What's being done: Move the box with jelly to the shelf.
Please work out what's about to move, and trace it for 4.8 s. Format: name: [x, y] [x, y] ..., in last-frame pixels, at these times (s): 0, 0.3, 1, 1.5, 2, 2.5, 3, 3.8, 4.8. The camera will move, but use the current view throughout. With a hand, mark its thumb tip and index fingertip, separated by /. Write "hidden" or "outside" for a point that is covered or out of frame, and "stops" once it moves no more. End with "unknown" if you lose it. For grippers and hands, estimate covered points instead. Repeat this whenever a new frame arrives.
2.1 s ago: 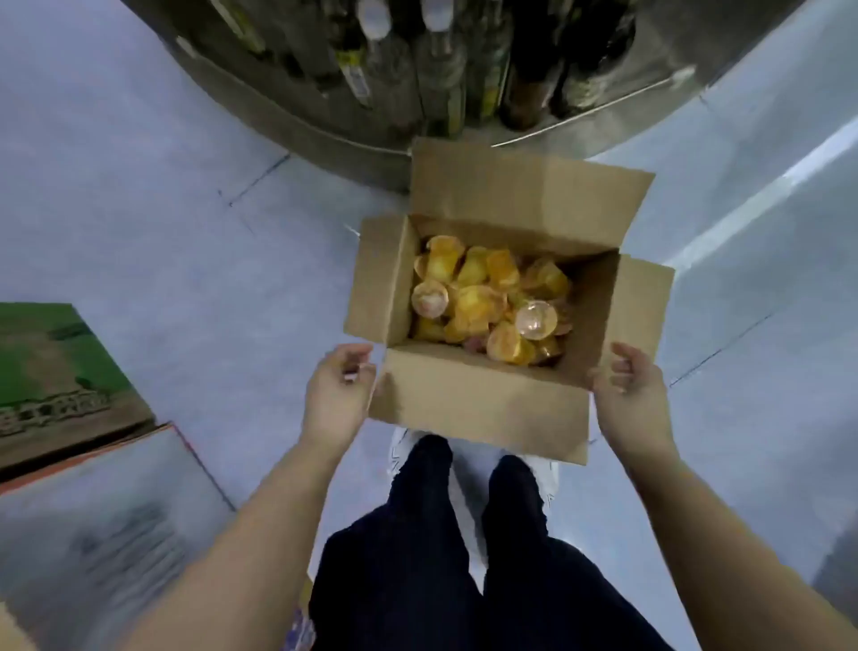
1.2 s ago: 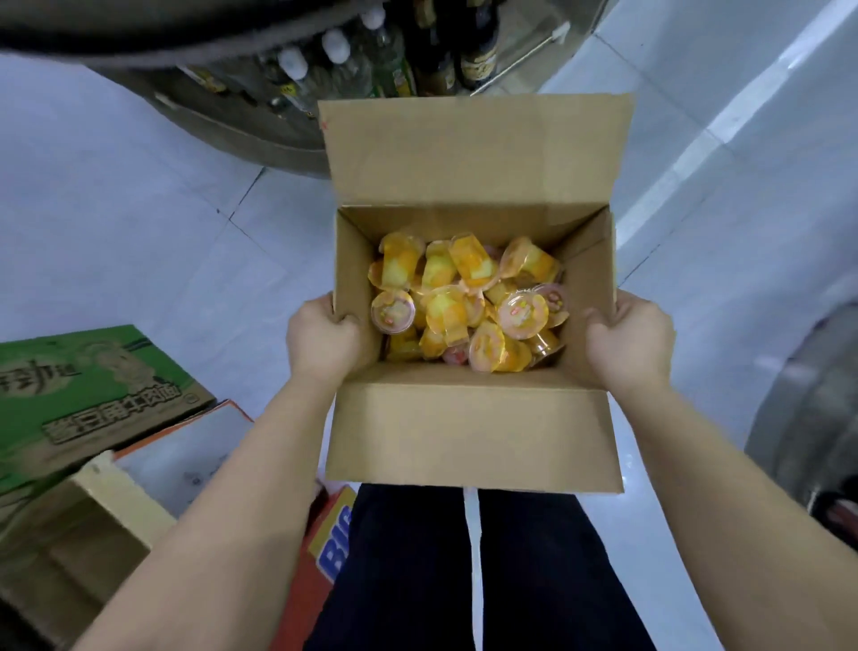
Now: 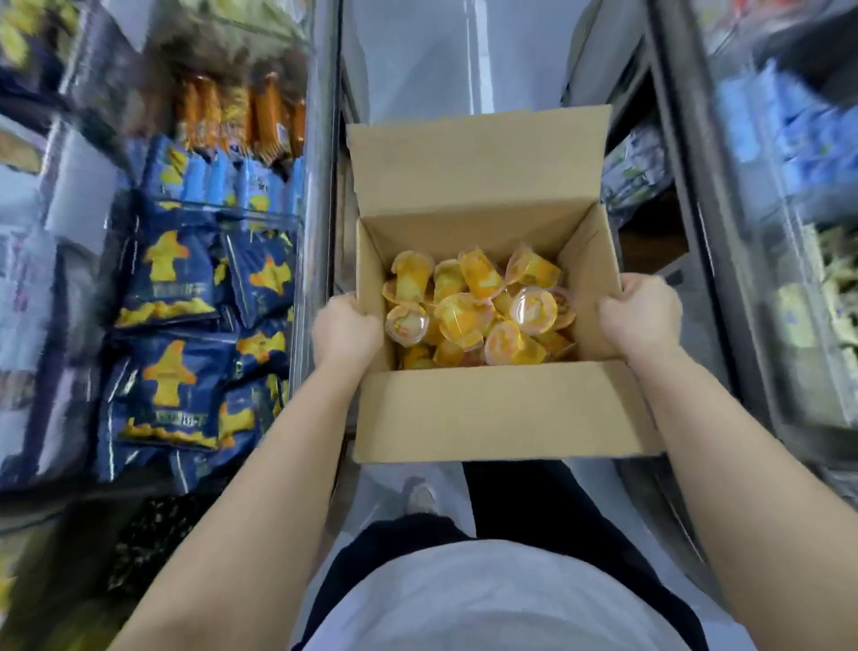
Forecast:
open cardboard box of jelly cups: [488, 293] [522, 107] outside outside outside outside outside outside outside
yellow jelly cup: [461, 318] [501, 132] outside outside outside outside outside outside outside
yellow jelly cup: [532, 310] [563, 121] outside outside outside outside outside outside outside
yellow jelly cup: [509, 345] [540, 162] outside outside outside outside outside outside outside
yellow jelly cup: [480, 274] [518, 93] outside outside outside outside outside outside outside
yellow jelly cup: [532, 270] [563, 90] outside outside outside outside outside outside outside
yellow jelly cup: [412, 275] [458, 94] outside outside outside outside outside outside outside
left hand: [365, 317]/[372, 318] [411, 141]/[415, 148] outside outside outside outside outside outside outside
right hand: [609, 304]/[611, 313] [626, 120]/[633, 120] outside outside outside outside outside outside outside

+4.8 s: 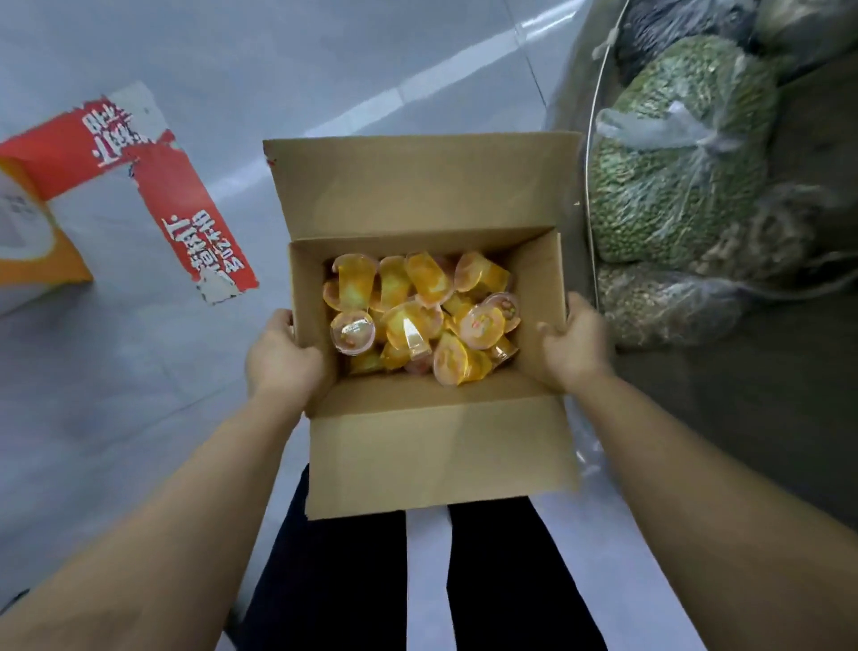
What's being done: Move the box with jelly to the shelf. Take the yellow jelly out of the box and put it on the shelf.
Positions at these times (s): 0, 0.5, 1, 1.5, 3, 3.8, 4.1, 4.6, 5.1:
open cardboard box of jelly cups: [429, 322] [426, 291] [426, 291] [426, 291] [426, 291] [426, 291] [426, 291] [426, 291] hidden
yellow jelly cup: [408, 328] [402, 325] [402, 314] [375, 444] hidden hidden hidden hidden hidden
yellow jelly cup: [481, 326] [466, 322] [459, 313] [607, 466] hidden hidden hidden hidden hidden
left hand: [306, 349]/[306, 324] [311, 339]/[298, 306] [430, 309]/[390, 318] [444, 503]/[414, 382] unknown
right hand: [540, 324]/[547, 317] [529, 309]/[540, 283] [434, 324]/[447, 299] [571, 511]/[621, 416] unknown

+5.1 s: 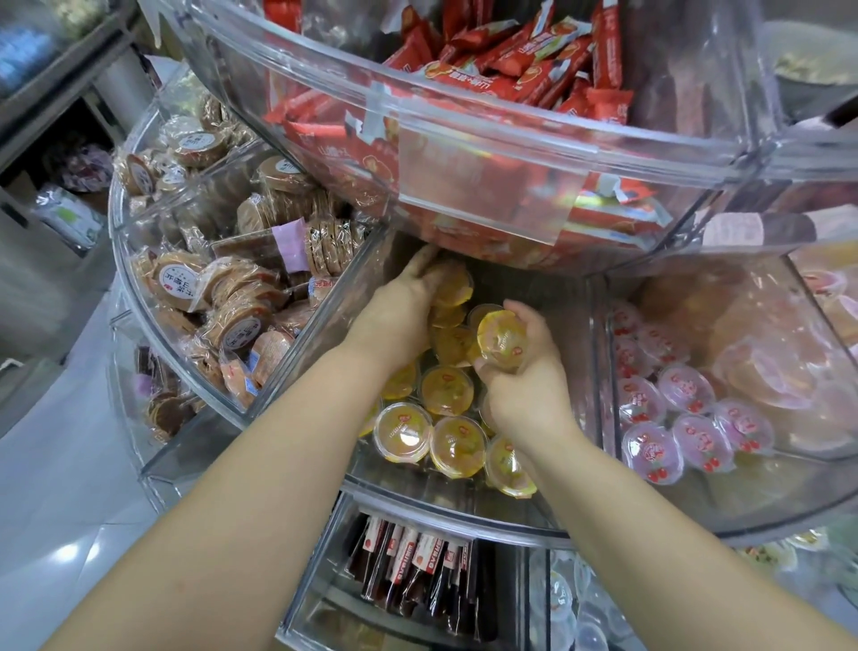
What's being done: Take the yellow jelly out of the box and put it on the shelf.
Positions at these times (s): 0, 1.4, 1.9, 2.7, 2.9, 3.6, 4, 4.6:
yellow jelly cup: [501, 338] [506, 292] [497, 293] [484, 322] [507, 300] [506, 295] stops
left hand: [419, 309]/[456, 257] [430, 325]/[452, 254] [434, 336]/[431, 250] [434, 324]/[474, 284] [418, 322]/[453, 276] [445, 340]/[445, 267] [433, 331]/[443, 255] outside
right hand: [480, 355]/[497, 294] [482, 310]/[500, 296] [465, 290]/[506, 287] [442, 341]/[470, 305] [485, 313]/[502, 288] [482, 301]/[504, 297] [473, 327]/[500, 309] [209, 634]/outside

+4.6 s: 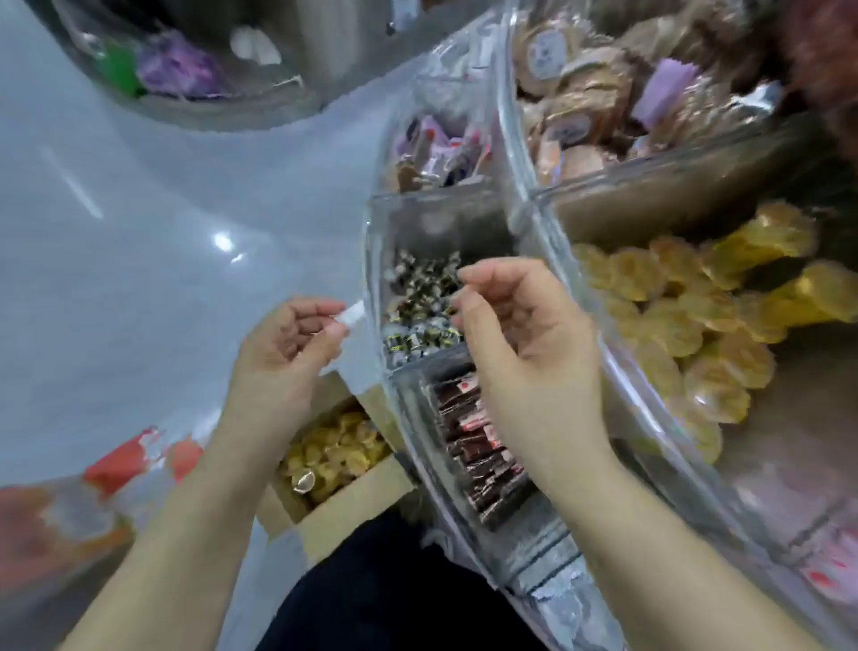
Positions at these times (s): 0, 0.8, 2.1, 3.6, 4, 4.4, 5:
yellow jelly cup: hidden [303, 457] [285, 447] [730, 241] [735, 242] [757, 222] [748, 227]
yellow jelly cup: hidden [337, 457] [327, 430] [783, 304] [768, 306] [767, 296] [772, 292]
left hand: [338, 325]/[348, 311] [299, 472]/[298, 462] [299, 456]/[286, 436] [717, 277]/[753, 224] [715, 283]/[749, 235] [727, 258]/[745, 251] [722, 229]/[745, 230]
right hand: [460, 294]/[453, 279] [341, 455]/[344, 443] [314, 442]/[326, 414] [734, 305]/[786, 298] [709, 295]/[740, 292] [716, 286]/[746, 297] [720, 288]/[755, 291]

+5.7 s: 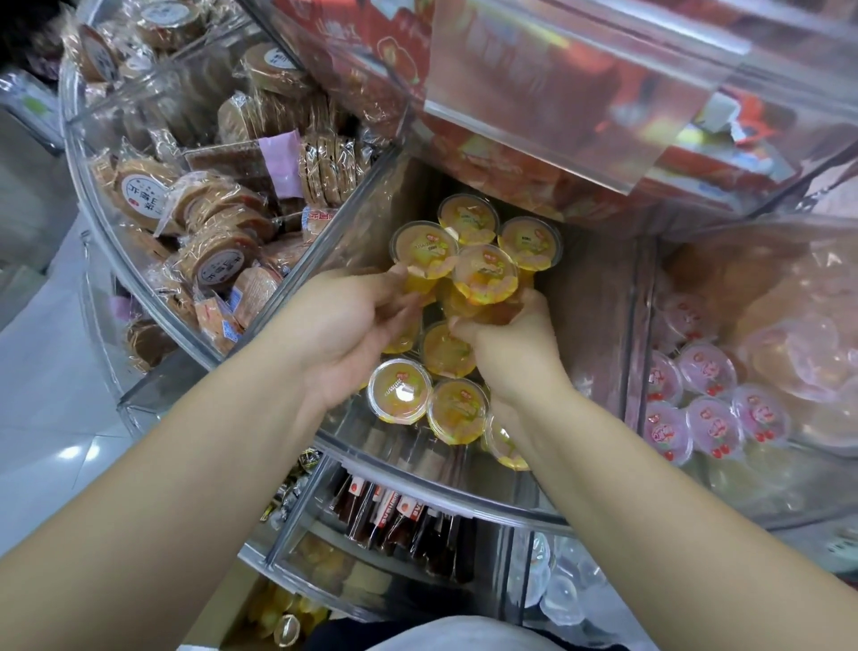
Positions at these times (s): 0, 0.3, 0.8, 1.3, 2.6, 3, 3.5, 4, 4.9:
yellow jelly cup: [283, 578] [283, 578] [283, 578] [283, 578] outside outside [442, 443] [541, 313] [544, 297]
yellow jelly cup: [299, 545] [299, 545] [299, 545] [299, 545] [240, 624] outside [643, 511] [654, 362] [595, 410]
left hand: [405, 274]/[416, 263] [246, 373]/[242, 316] outside [289, 606]/[272, 589] outside outside [512, 491]/[455, 378] [541, 348]/[573, 272] [520, 323]/[538, 268]
right hand: [446, 312]/[489, 280] [363, 365]/[384, 333] outside [307, 547]/[297, 527] [234, 645]/[233, 613] outside [539, 509]/[644, 446] [568, 381]/[650, 320] [531, 437]/[592, 381]

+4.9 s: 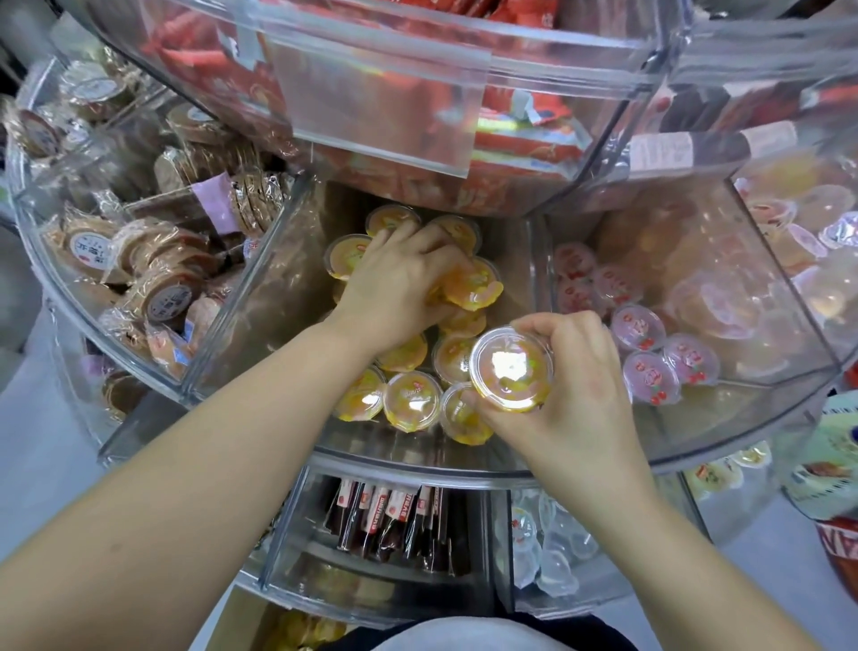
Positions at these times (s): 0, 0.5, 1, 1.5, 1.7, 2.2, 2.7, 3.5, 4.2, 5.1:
yellow jelly cup: [511, 369] [368, 341] [328, 307] [324, 302] [321, 302] [322, 302] [316, 299] hidden hidden hidden
yellow jelly cup: [332, 587] [332, 587] [332, 587] [332, 587] [332, 587] [332, 587] [332, 587] [332, 587] [332, 587] [296, 634]
left hand: [456, 311]/[463, 259] [295, 287]/[310, 272] [321, 335]/[322, 297] [301, 354]/[302, 274] [303, 350]/[312, 282] [317, 344]/[325, 294] [311, 338]/[317, 293] outside [278, 630]/outside [283, 642]/[279, 642]
right hand: [465, 405]/[504, 344] [318, 378]/[365, 308] [335, 317]/[320, 300] [359, 303]/[352, 300] [347, 294]/[339, 303] [338, 300]/[335, 297] [332, 305]/[337, 299] outside [332, 597]/[310, 589] outside/[281, 641]

